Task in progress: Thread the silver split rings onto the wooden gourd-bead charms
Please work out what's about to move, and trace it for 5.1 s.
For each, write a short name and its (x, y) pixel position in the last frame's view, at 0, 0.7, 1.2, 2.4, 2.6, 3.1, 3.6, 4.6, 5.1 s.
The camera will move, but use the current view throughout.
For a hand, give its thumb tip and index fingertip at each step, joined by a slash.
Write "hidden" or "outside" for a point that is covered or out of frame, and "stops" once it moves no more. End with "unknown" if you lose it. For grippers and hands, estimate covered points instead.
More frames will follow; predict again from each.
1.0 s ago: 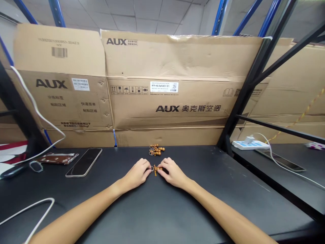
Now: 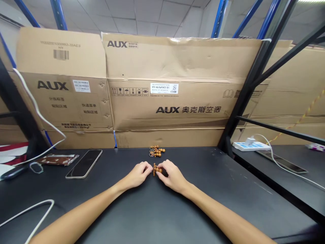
left hand: (152, 167)/(152, 173) (154, 169)/(153, 175) (154, 168)/(152, 176) (155, 174)/(152, 179) (156, 177)/(152, 180) (156, 177)/(151, 180) (154, 172)/(153, 175) stops

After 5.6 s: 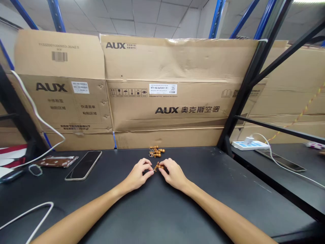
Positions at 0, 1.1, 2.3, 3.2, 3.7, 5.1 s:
wooden gourd-bead charm: (159, 165) (159, 156) (159, 156) (159, 156) (159, 156) (156, 164)
silver split ring: (155, 169) (156, 159) (156, 159) (156, 159) (156, 159) (152, 167)
left hand: (153, 171)/(153, 174) (153, 175)/(153, 165) unknown
right hand: (160, 168)/(159, 168) (163, 167)/(161, 162) (165, 168)/(160, 167) (165, 168)/(161, 167) (166, 166)/(161, 165) (167, 165)/(159, 162)

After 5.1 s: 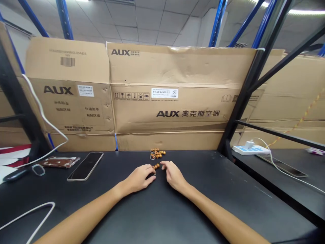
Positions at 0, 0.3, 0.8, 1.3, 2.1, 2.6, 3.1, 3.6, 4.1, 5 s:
wooden gourd-bead charm: (156, 166) (156, 171) (160, 170) (160, 169) (159, 173) (159, 173) (161, 169) (167, 167) hidden hidden
left hand: (155, 177)/(157, 176) (155, 177)/(157, 179) (154, 175)/(155, 175) (155, 175)/(155, 177) (154, 175)/(153, 178) (153, 175)/(154, 177) (155, 178)/(155, 180) (147, 170)/(147, 171) (147, 164)/(151, 162) (156, 166)/(154, 167)
right hand: (168, 168)/(160, 165) (160, 174)/(156, 169) (161, 171)/(159, 171) (161, 171)/(160, 170) (158, 175)/(157, 174) (158, 176)/(157, 175) (161, 171)/(160, 171) (169, 167)/(167, 166) (161, 160)/(159, 157) (159, 161)/(158, 162)

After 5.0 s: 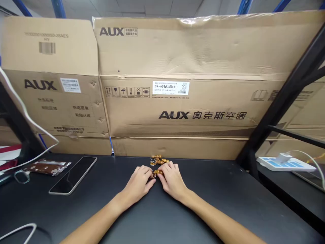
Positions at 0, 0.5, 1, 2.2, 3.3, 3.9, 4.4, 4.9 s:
wooden gourd-bead charm: (158, 172) (160, 172) (157, 176) (159, 181) (158, 181) (158, 181) (165, 174) hidden
silver split ring: (153, 176) (153, 175) (152, 176) (152, 183) (152, 181) (153, 182) (146, 175) hidden
left hand: (155, 179)/(153, 180) (154, 175)/(154, 179) (156, 179)/(153, 186) (156, 186)/(155, 194) (158, 184)/(157, 188) (158, 185)/(156, 191) (150, 175)/(147, 180) (146, 174)/(147, 174)
right hand: (160, 173)/(159, 173) (160, 173)/(160, 174) (159, 177)/(158, 176) (160, 181)/(160, 181) (160, 183)/(157, 181) (160, 182)/(158, 181) (167, 172)/(166, 172) (160, 169)/(158, 163)

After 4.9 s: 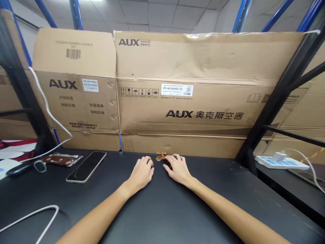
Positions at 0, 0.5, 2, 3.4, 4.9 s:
wooden gourd-bead charm: (164, 158) (163, 167) (166, 170) (165, 175) hidden
silver split ring: (158, 159) (159, 170) (161, 169) (162, 171) hidden
left hand: (153, 167)/(153, 167) (160, 173)/(160, 172) (163, 173)/(164, 175) (164, 169)/(166, 171) (165, 171)/(165, 169)
right hand: (165, 164)/(164, 159) (166, 169)/(162, 166) (165, 170)/(164, 173) (164, 173)/(163, 175) (164, 174)/(163, 176)

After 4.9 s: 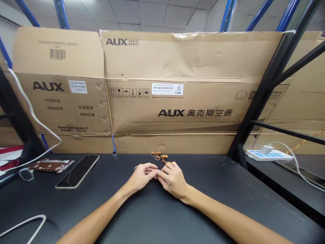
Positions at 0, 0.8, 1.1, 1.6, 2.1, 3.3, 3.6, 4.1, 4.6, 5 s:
wooden gourd-bead charm: hidden (159, 179) (160, 177) (159, 170) (159, 170) (161, 169) (161, 169) (161, 169) (162, 169) (161, 172)
silver split ring: hidden (155, 166) (155, 166) (155, 168) (157, 170) (156, 170) (156, 169) (157, 171) (154, 171) (146, 166)
left hand: (159, 171)/(159, 170) (157, 168)/(158, 165) (157, 168)/(158, 163) (157, 168)/(158, 165) (159, 173)/(162, 171) (160, 172)/(162, 170) (160, 172)/(161, 170) (159, 174)/(161, 171) (157, 174)/(157, 172) (149, 169)/(147, 166)
right hand: (158, 174)/(157, 176) (156, 170)/(159, 178) (156, 169)/(158, 173) (156, 172)/(155, 178) (161, 171)/(158, 175) (158, 170)/(157, 173) (158, 169)/(158, 173) (159, 168)/(158, 172) (160, 166)/(159, 170) (159, 171)/(159, 173)

